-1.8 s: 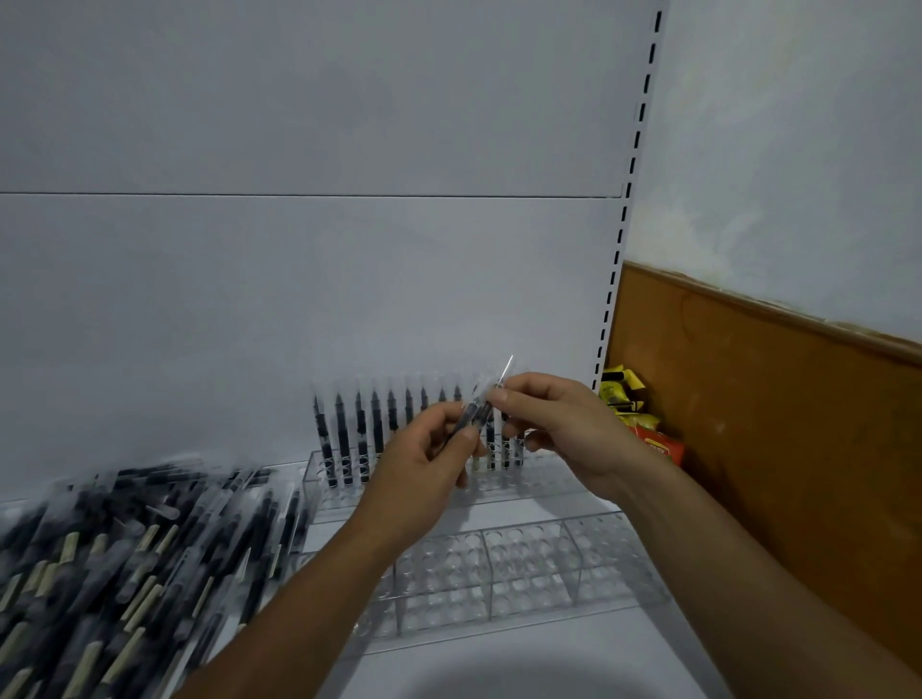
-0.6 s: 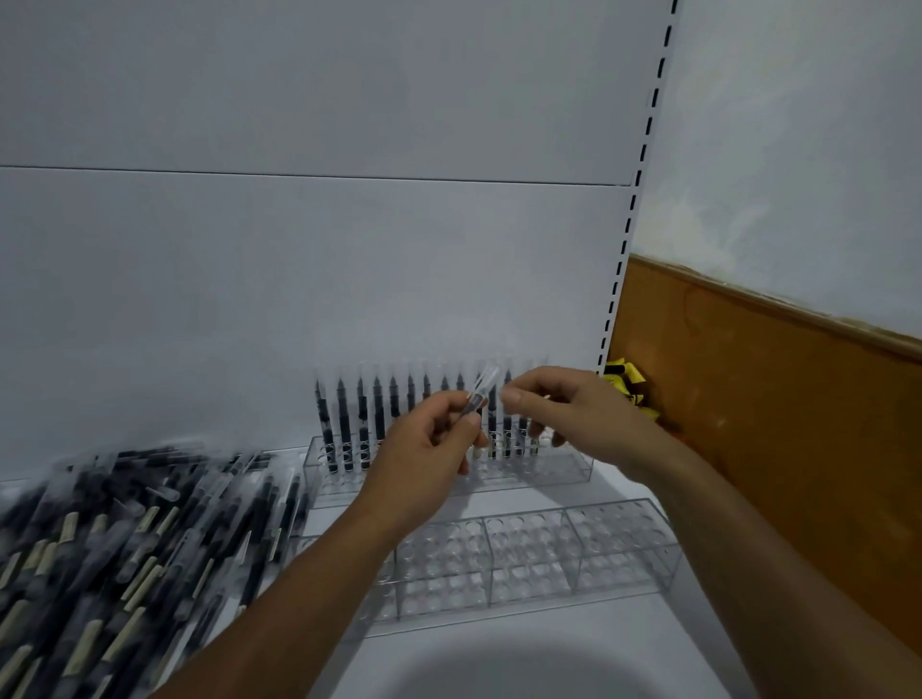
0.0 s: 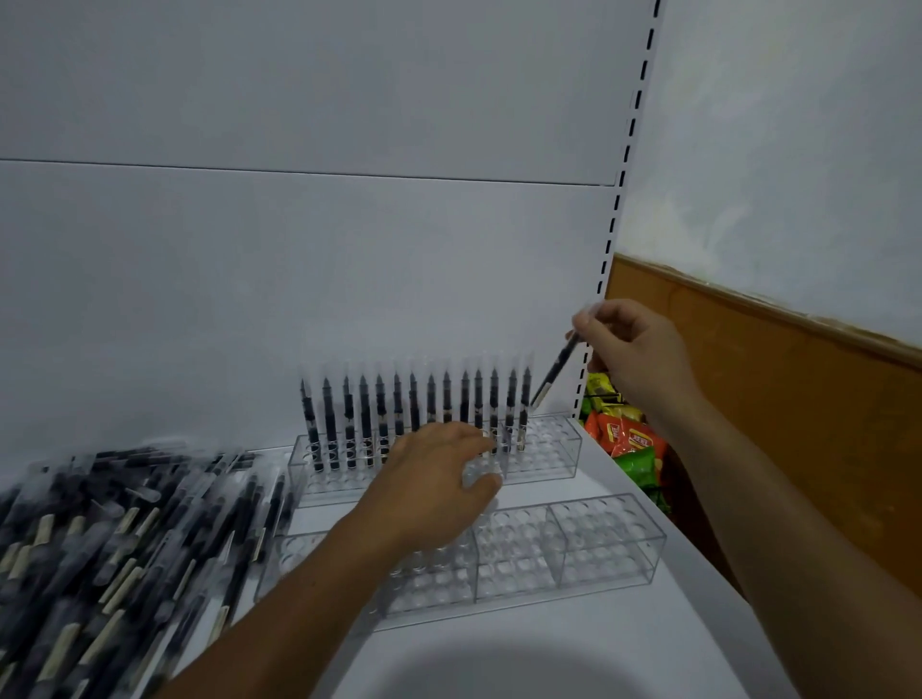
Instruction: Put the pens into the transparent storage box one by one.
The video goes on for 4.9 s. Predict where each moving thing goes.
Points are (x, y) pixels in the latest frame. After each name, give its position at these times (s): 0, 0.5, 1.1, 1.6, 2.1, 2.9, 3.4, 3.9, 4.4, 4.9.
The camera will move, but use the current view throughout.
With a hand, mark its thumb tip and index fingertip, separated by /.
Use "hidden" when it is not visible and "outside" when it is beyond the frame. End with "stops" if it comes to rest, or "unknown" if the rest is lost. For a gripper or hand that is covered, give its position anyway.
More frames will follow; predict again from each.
black pen with clear cap: (556, 369) (540, 410) (532, 409) (524, 408) stops
black pen with clear cap: hidden hidden hidden hidden hidden (23, 626) (39, 607) (42, 564) (230, 460) (534, 384)
black pen with clear cap: hidden hidden hidden hidden hidden hidden hidden hidden (113, 485) (444, 378)
black pen with clear cap: hidden hidden hidden hidden hidden outside outside outside (34, 507) (400, 404)
left hand: (499, 465)/(496, 426) (501, 465)/(498, 424) (485, 461)/(478, 422) outside outside outside outside outside (82, 516)/(94, 500) (432, 399)/(426, 395)
right hand: (579, 313)/(576, 322) (534, 375)/(541, 382) (501, 401)/(514, 406) (88, 561)/(120, 515) outside (24, 627)/(19, 571) (36, 615)/(33, 548) (20, 561)/(23, 528) (213, 424)/(207, 409) (523, 355)/(521, 345)

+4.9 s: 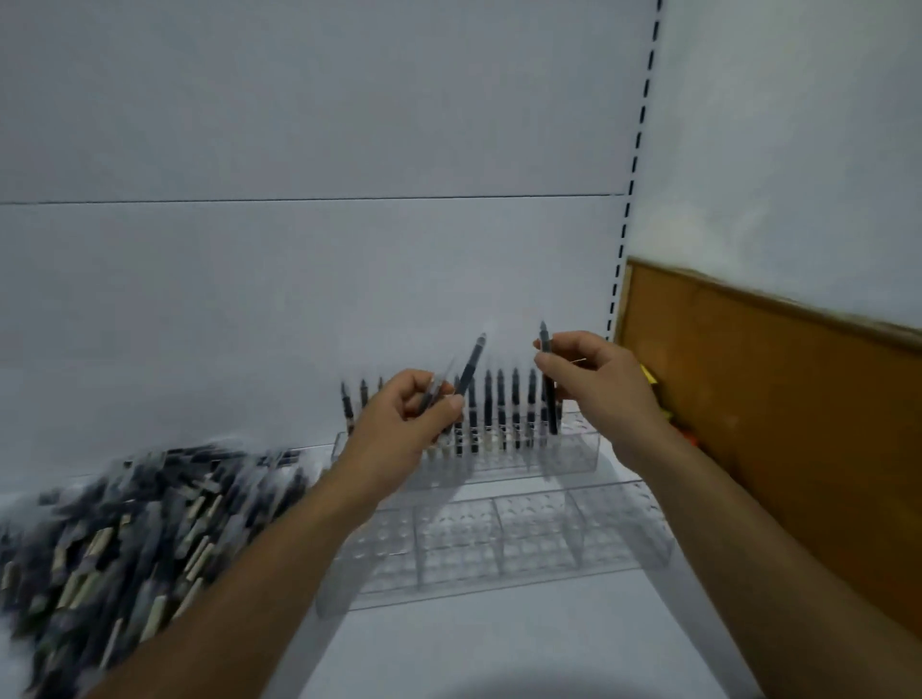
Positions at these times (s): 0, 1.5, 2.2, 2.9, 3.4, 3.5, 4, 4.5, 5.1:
black pen with clear cap: (549, 378) (570, 400) stops
black pen with clear cap: (467, 375) (495, 378) (395, 374) (350, 399) (350, 423) stops
black pen with clear cap: (428, 398) (457, 404) (262, 385) (287, 406) (307, 413) (303, 413) (310, 421) (336, 404) (363, 414)
left hand: (456, 393)/(451, 390) (481, 405)/(479, 403) (261, 371)/(288, 378) (290, 406)/(301, 395) (311, 414)/(316, 393) (310, 415)/(310, 394) (316, 423)/(300, 388) (337, 441)/(319, 410) (344, 458)/(336, 433)
right hand: (539, 352)/(537, 344) (544, 356)/(548, 374) (397, 346)/(408, 348) (335, 367)/(349, 365) (333, 393)/(348, 396) (331, 394)/(345, 396) (323, 385)/(340, 393) (337, 362)/(340, 365) (351, 374)/(361, 378)

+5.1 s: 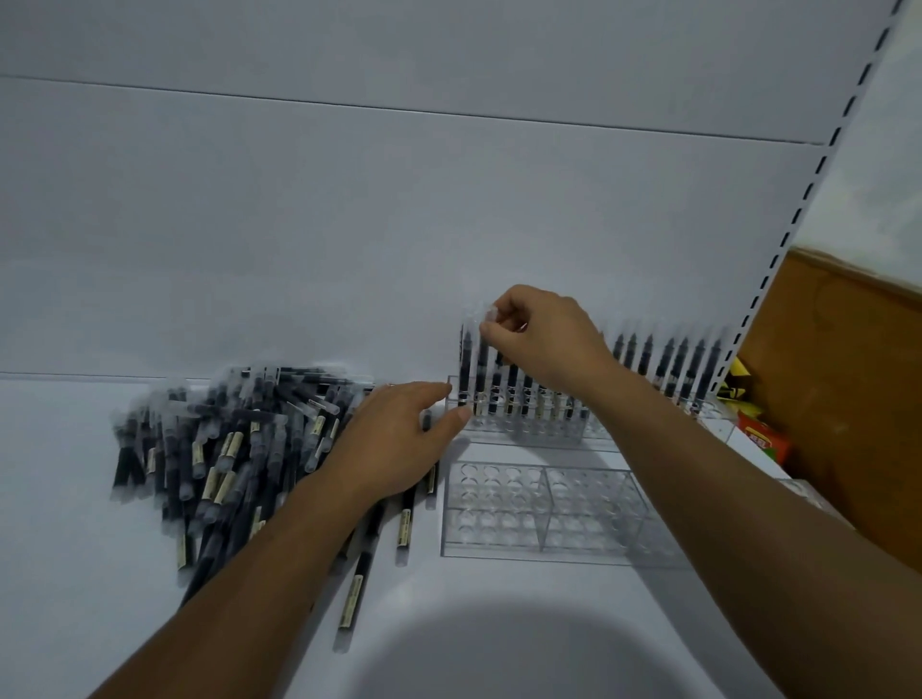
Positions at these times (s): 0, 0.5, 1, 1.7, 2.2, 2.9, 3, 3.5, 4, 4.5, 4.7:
black pen with clear cap: hidden hidden hidden hidden hidden (381, 512) (399, 477) (569, 339) (527, 323) (499, 369) (500, 377)
black pen with clear cap: hidden hidden hidden hidden (266, 630) (258, 512) (268, 490) (403, 356) (427, 347) (434, 353) (435, 354)
black pen with clear cap: hidden hidden hidden hidden (240, 577) (274, 481) (281, 455) (415, 347) (442, 340) (457, 348) (458, 349)
left hand: (469, 402)/(453, 375) (448, 339)/(448, 328) (251, 479)/(221, 494) (171, 627)/(183, 596) (256, 578)/(215, 590) (258, 536)/(235, 523) (272, 512)/(260, 479) (410, 356)/(438, 343) (437, 358)/(454, 342) (445, 368)/(461, 355) (445, 367)/(461, 356)
right hand: (482, 316)/(490, 322) (499, 340)/(505, 342) (308, 591)/(319, 579) (306, 613)/(353, 648) (346, 584)/(357, 588) (364, 544)/(364, 548) (383, 527)/(385, 518) (550, 370)/(549, 365) (518, 322)/(520, 335) (485, 363)/(520, 379) (485, 377)/(518, 389)

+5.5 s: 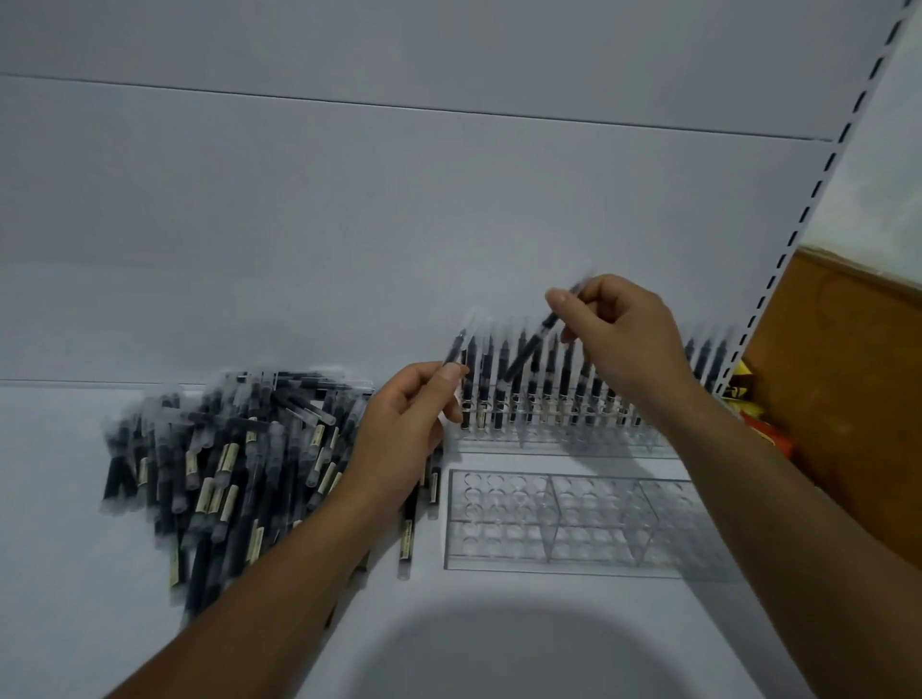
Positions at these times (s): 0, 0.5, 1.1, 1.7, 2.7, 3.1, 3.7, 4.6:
black pen with clear cap: (536, 340) (521, 382) (521, 384) (521, 387) hidden hidden hidden hidden
black pen with clear cap: (451, 357) (464, 363) (480, 382) (554, 350) hidden hidden hidden hidden
black pen with clear cap: hidden hidden hidden hidden hidden hidden (374, 465) (432, 392)
left hand: (450, 367)/(468, 375) (459, 374)/(476, 380) (491, 400)/(491, 386) (499, 428)/(495, 399) (404, 432)/(398, 399) (380, 427)/(385, 399) (343, 476)/(347, 477) (376, 478)/(353, 469)
right hand: (555, 290)/(564, 318) (511, 358)/(540, 369) (513, 337)/(511, 355) (561, 309)/(567, 322) (414, 441)/(428, 452) (390, 459)/(407, 461) (394, 479)/(360, 482) (417, 393)/(408, 392)

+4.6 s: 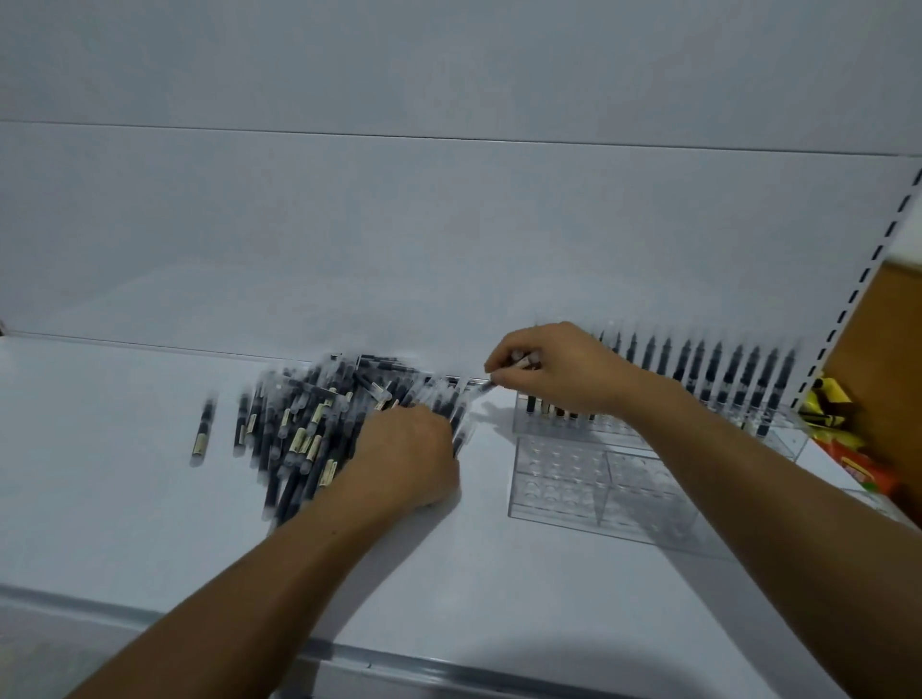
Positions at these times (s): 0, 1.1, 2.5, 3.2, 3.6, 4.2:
black pen with clear cap: (504, 373) (599, 339) (612, 363) (614, 377) (612, 375) (610, 370)
black pen with clear cap: hidden (570, 344) (562, 384) (563, 386) (571, 379) (649, 343)
black pen with clear cap: hidden (547, 331) (528, 353) (534, 358) (539, 365) (540, 363)
left hand: (454, 442)/(435, 434) (585, 332)/(584, 341) (577, 356)/(567, 351) (582, 364)/(571, 358) (592, 373)/(573, 355) (593, 367)/(575, 357)
right hand: (492, 373)/(485, 372) (613, 369)/(607, 352) (602, 372)/(623, 380) (600, 381)/(624, 395) (578, 360)/(578, 369) (659, 299)/(665, 304)

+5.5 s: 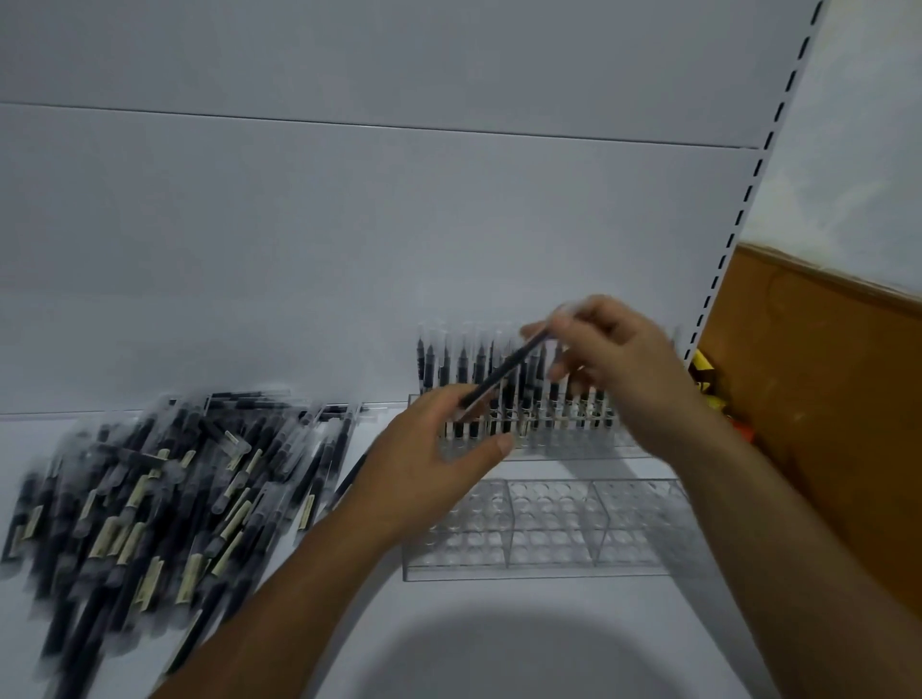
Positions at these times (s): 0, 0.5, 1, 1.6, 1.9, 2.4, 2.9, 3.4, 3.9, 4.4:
black pen with clear cap: (507, 366) (552, 372) (541, 389) hidden hidden hidden hidden hidden hidden hidden
black pen with clear cap: (350, 478) (350, 478) (350, 478) (336, 489) (346, 484) (220, 491) (207, 512) (211, 506) (258, 434) (619, 331)
black pen with clear cap: hidden hidden outside outside outside outside (15, 447) (129, 420) (210, 346) (514, 335)
black pen with clear cap: hidden hidden hidden hidden hidden hidden hidden hidden (221, 388) (529, 381)
left hand: (515, 438)/(501, 399) (511, 448)/(504, 410) (507, 436)/(501, 408) (167, 434)/(169, 414) outside outside (34, 467)/(19, 477) (162, 434)/(112, 453) (226, 365)/(205, 354) (528, 355)/(511, 345)
right hand: (551, 324)/(547, 332) (550, 334)/(563, 339) (542, 380)/(563, 395) (338, 456)/(353, 466) (344, 479)/(357, 481) (224, 478)/(235, 452) (208, 514)/(217, 479) (211, 505)/(216, 476) (256, 434)/(261, 411) (598, 340)/(610, 319)

